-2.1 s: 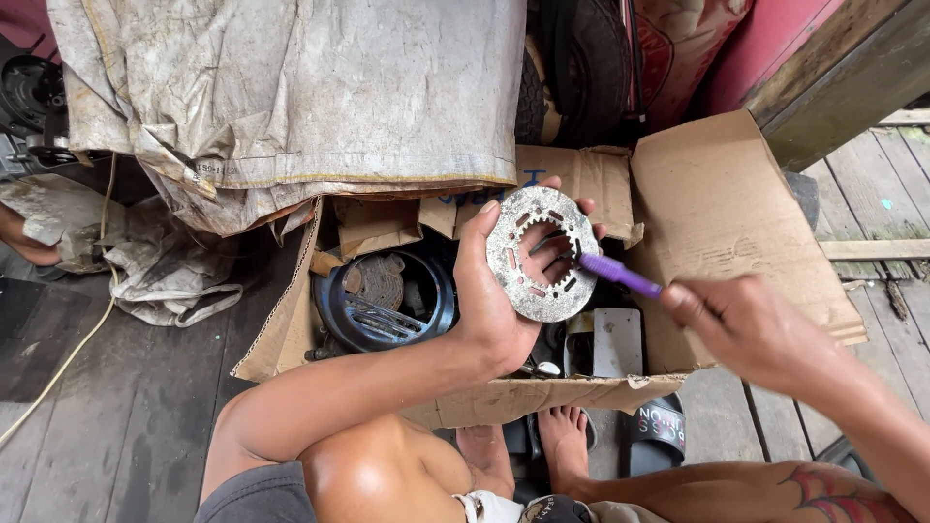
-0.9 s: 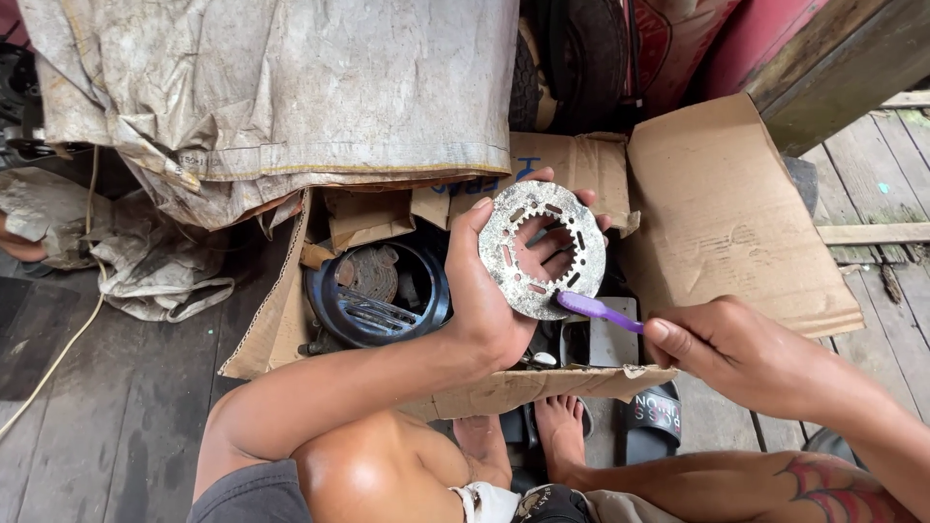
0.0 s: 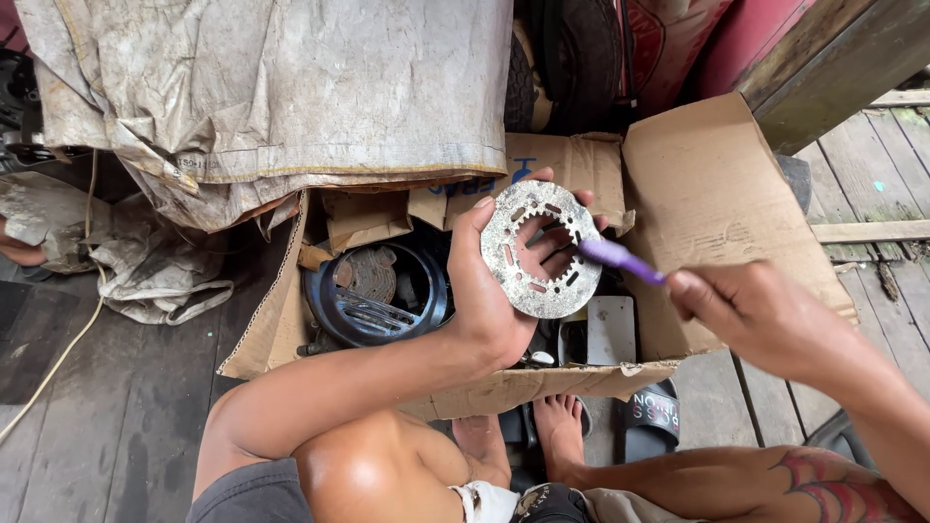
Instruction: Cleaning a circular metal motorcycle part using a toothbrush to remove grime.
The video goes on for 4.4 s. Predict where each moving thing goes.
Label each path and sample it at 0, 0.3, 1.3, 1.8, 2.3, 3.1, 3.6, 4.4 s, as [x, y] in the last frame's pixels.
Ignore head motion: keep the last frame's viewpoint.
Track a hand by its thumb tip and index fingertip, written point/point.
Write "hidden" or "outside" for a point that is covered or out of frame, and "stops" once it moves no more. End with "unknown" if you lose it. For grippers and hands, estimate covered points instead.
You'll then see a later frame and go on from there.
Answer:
purple toothbrush: [641, 269] [647, 263] [631, 297] [632, 299] [619, 303] [629, 303] [628, 292] [631, 282]
right hand: [681, 285]/[683, 327] [690, 279]/[700, 324] [672, 306]/[689, 351] [666, 303]/[687, 360] [653, 309]/[682, 370] [665, 315]/[686, 358] [668, 302]/[695, 343] [664, 293]/[705, 320]

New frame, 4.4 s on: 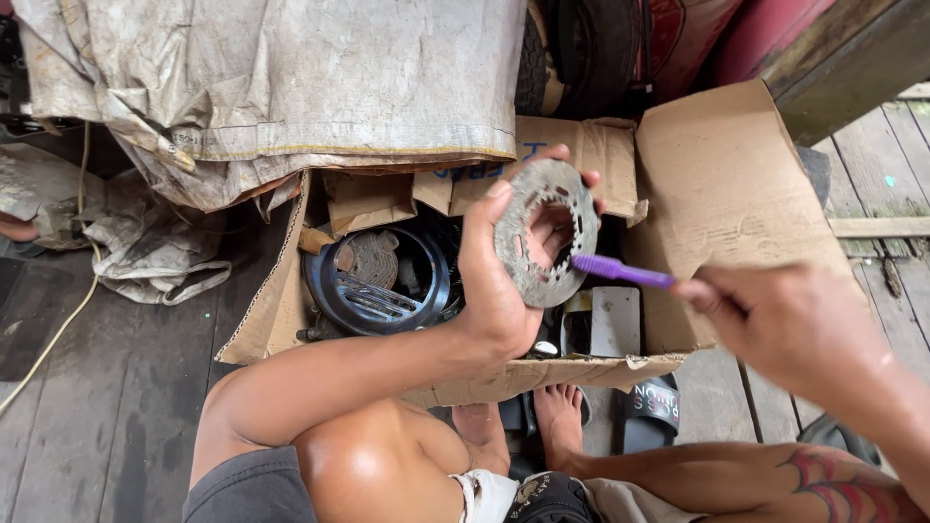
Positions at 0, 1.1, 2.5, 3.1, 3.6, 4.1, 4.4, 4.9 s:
toothed metal clutch plate: [546, 232] [577, 259] [583, 262] [583, 259] [556, 239] [548, 236] [546, 236] [587, 272]
purple toothbrush: [647, 276] [676, 301] [664, 302] [680, 284] [691, 279] [649, 307] [637, 312] [636, 294]
left hand: [502, 193]/[561, 151] [545, 274]/[617, 180] [552, 273]/[620, 189] [561, 258]/[621, 184] [515, 207]/[588, 155] [489, 191]/[576, 146] [483, 192]/[571, 146] [558, 213]/[640, 198]
right hand: [682, 288]/[722, 318] [700, 314]/[708, 305] [688, 311]/[696, 317] [710, 288]/[723, 281] [721, 289]/[712, 301] [674, 317]/[686, 343] [660, 318]/[677, 350] [671, 304]/[679, 323]

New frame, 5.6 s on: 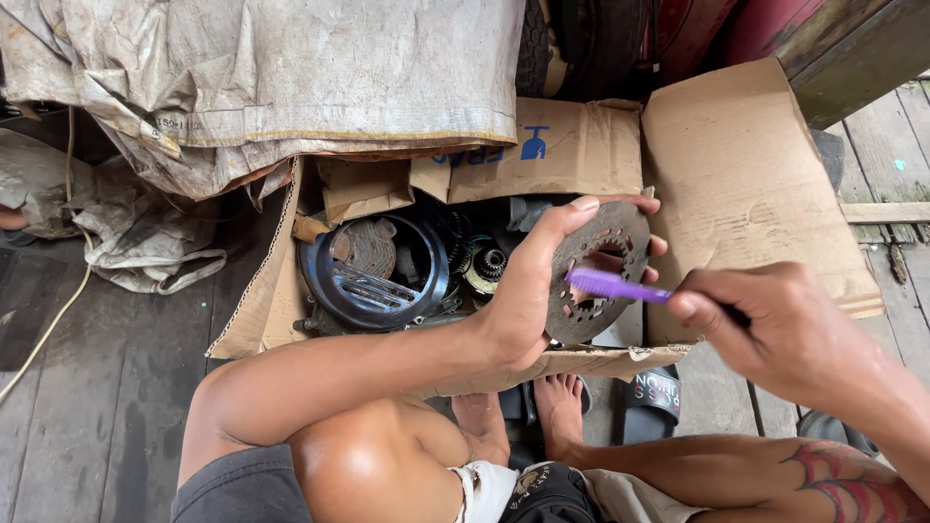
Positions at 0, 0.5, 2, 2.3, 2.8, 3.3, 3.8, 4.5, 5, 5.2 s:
toothed metal clutch plate: [596, 272] [593, 270] [589, 254] stops
purple toothbrush: [644, 292] [654, 281] [726, 234] [661, 252] [646, 250] [645, 270] [669, 252] stops
left hand: [581, 206]/[650, 203] [583, 206]/[649, 203] [563, 190]/[637, 182] [556, 193]/[626, 176] [558, 199]/[615, 164] [577, 209]/[624, 170] [570, 206]/[628, 165] [559, 205]/[619, 163] [563, 208]/[623, 172] [563, 206]/[618, 172]
right hand: [683, 298]/[697, 325] [697, 292]/[704, 311] [750, 248]/[743, 291] [696, 273]/[694, 314] [682, 269]/[684, 318] [687, 289]/[691, 333] [706, 278]/[700, 319] [698, 270]/[696, 311] [701, 268]/[700, 309] [708, 270]/[706, 311]

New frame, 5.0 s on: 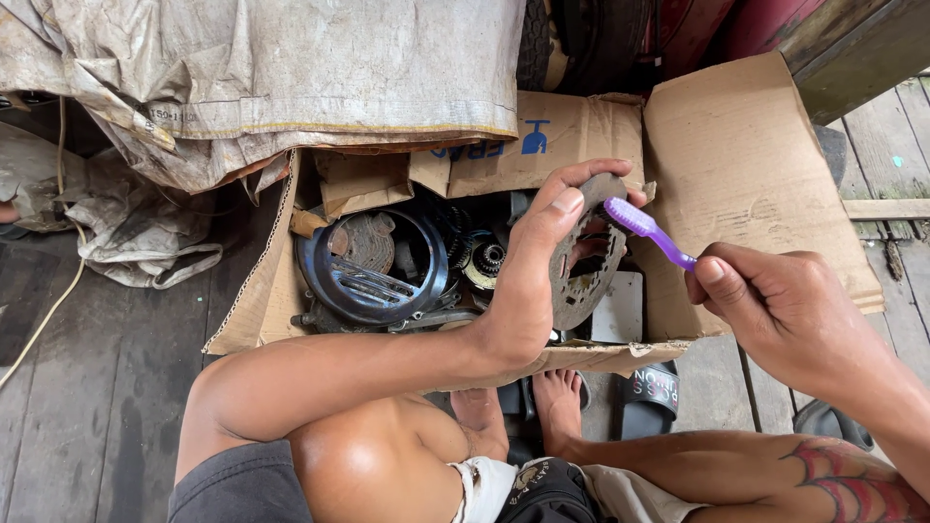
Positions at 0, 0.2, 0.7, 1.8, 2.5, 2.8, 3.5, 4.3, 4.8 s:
toothed metal clutch plate: [589, 250] [586, 249] [589, 252] [573, 240] [549, 221] [518, 206] [553, 226] [585, 253] [589, 265]
purple toothbrush: [667, 245] [668, 243] [674, 248] [760, 227] [654, 259] [613, 285] [584, 299] [615, 288] [643, 266]
left hand: [568, 203]/[630, 167] [568, 201]/[625, 167] [575, 201]/[631, 172] [543, 178]/[617, 162] [494, 160]/[578, 126] [452, 154]/[531, 111] [505, 166]/[582, 145] [566, 187]/[638, 186] [581, 197]/[647, 197]
right hand: [706, 266]/[704, 307] [712, 268]/[709, 309] [718, 269]/[714, 308] [790, 242]/[769, 271] [682, 277]/[688, 318] [643, 296]/[655, 336] [614, 315]/[633, 339] [648, 291]/[662, 319] [673, 272]/[693, 301]

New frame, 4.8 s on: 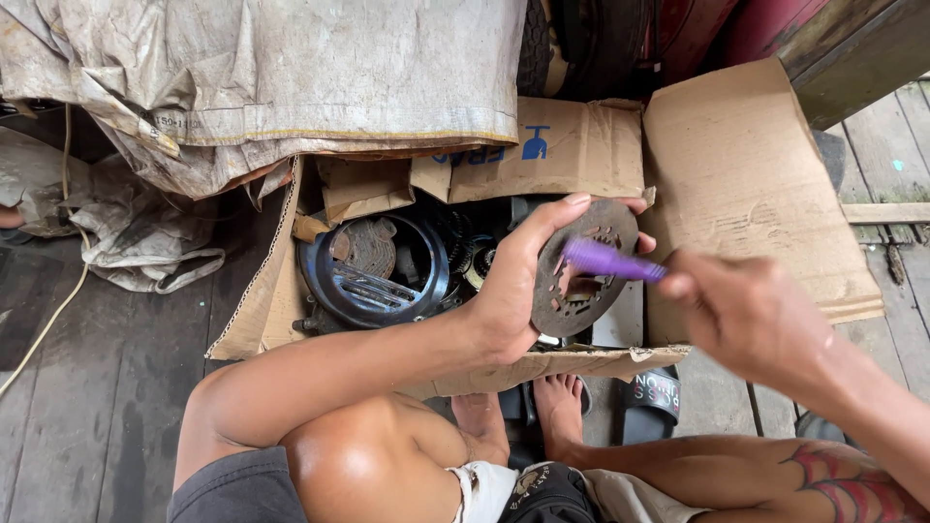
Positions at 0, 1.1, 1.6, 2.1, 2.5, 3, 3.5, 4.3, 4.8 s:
toothed metal clutch plate: [584, 267] [592, 277] [597, 290] [598, 300] [577, 264] [559, 237] stops
purple toothbrush: [639, 269] [652, 255] [624, 298] [613, 336] [647, 265] [634, 276] [635, 275] [658, 251] [651, 252]
left hand: [575, 201]/[640, 200] [592, 210]/[652, 220] [582, 217]/[651, 230] [585, 225]/[654, 250] [539, 189]/[616, 187] [488, 160]/[576, 151] [487, 167]/[569, 160] stops
right hand: [669, 274]/[689, 303] [683, 263]/[701, 286] [670, 307]/[678, 320] [659, 336]/[672, 336] [693, 277]/[702, 302] [671, 288]/[699, 334] [675, 290]/[693, 334] [698, 268]/[723, 316] [698, 272]/[714, 319]

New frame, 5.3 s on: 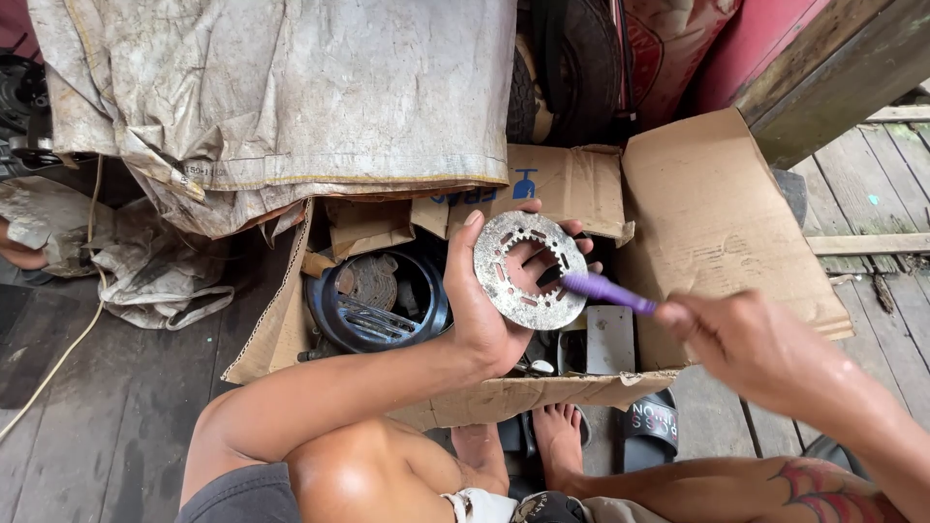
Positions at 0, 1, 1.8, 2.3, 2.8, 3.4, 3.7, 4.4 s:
purple toothbrush: [628, 299] [632, 311] [622, 329] [621, 326] [620, 326] [622, 308] [627, 292] [622, 308]
right hand: [671, 312]/[684, 351] [671, 327]/[691, 369] [664, 341]/[684, 375] [664, 337]/[680, 368] [662, 338]/[686, 373] [664, 320]/[684, 359] [670, 308]/[682, 345] [663, 326]/[679, 364]

